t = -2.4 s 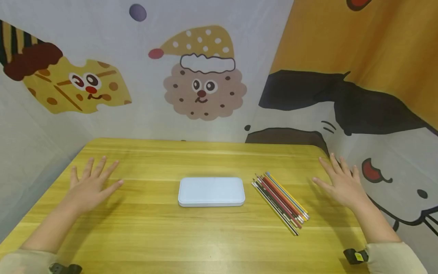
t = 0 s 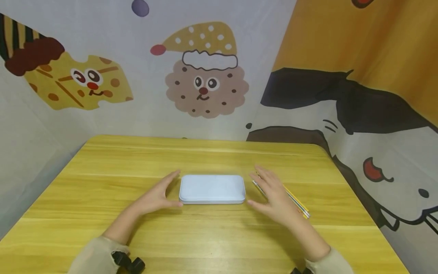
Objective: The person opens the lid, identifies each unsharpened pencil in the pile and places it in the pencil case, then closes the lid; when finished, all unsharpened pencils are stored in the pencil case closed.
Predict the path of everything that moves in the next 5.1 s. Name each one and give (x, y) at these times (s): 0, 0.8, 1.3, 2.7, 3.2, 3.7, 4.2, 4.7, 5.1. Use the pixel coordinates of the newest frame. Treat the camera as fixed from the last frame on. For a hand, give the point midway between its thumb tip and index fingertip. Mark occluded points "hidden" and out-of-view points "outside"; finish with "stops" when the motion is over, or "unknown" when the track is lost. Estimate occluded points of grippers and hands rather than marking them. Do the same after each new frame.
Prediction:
left hand: (181, 187) (190, 187) (194, 186) unknown
right hand: (250, 188) (221, 195) (213, 195) (213, 189) (211, 186) (211, 188) (210, 189) (211, 189) (215, 192)

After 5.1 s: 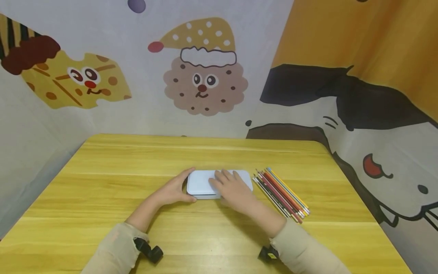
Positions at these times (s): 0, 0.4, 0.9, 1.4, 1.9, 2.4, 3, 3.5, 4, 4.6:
light blue pencil case: (220, 184) (219, 184) (219, 184) (219, 185) (219, 184) (220, 182) (219, 177) stops
right hand: (215, 190) (223, 190) (235, 189) (236, 183) (236, 175) (237, 164) (237, 152) (236, 148) (239, 148) (264, 157)

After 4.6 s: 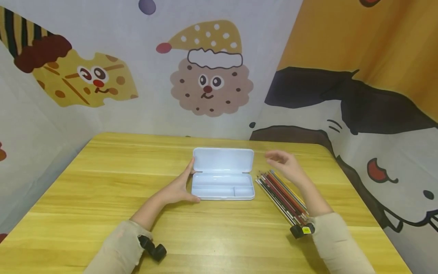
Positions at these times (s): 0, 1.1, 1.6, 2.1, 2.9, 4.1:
yellow pencil with blue end: (292, 191) (292, 191) (293, 189) (294, 188) (294, 183) (247, 175)
right hand: (268, 158) (294, 190) (294, 192) (295, 191) (298, 187) (252, 179)

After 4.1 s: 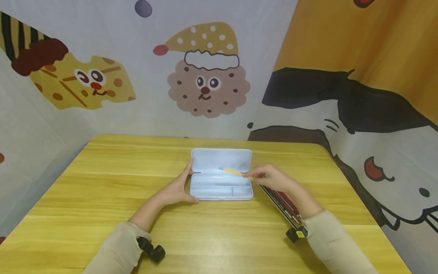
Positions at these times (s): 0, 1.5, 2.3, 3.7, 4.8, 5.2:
yellow pencil with blue end: (245, 175) (221, 183) stops
right hand: (250, 179) (226, 184) (232, 182) (286, 189) (289, 194) (289, 195)

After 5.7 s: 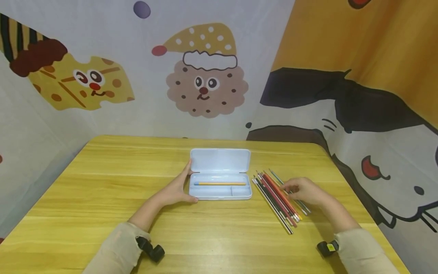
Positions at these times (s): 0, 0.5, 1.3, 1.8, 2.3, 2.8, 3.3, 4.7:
yellow pencil with white eraser: (284, 193) (283, 190) (283, 183) (262, 180) (239, 177) (228, 176) (222, 179) (220, 181)
right hand: (284, 194) (286, 193) (287, 186) (268, 184) (245, 181) (234, 181) (226, 182) (225, 182)

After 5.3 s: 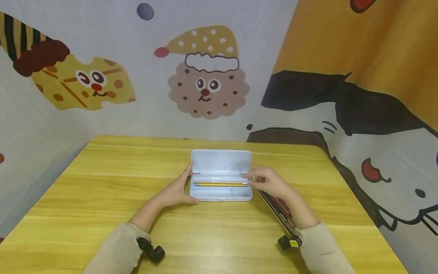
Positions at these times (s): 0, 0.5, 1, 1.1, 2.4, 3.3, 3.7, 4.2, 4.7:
orange pencil: (284, 199) (284, 199) (284, 199) (284, 199) (285, 199) (283, 190) (281, 187) (265, 185) (247, 178)
right hand: (247, 182) (270, 185) (281, 192) (283, 195) (284, 202) (288, 193) (283, 190) (269, 188) (250, 182)

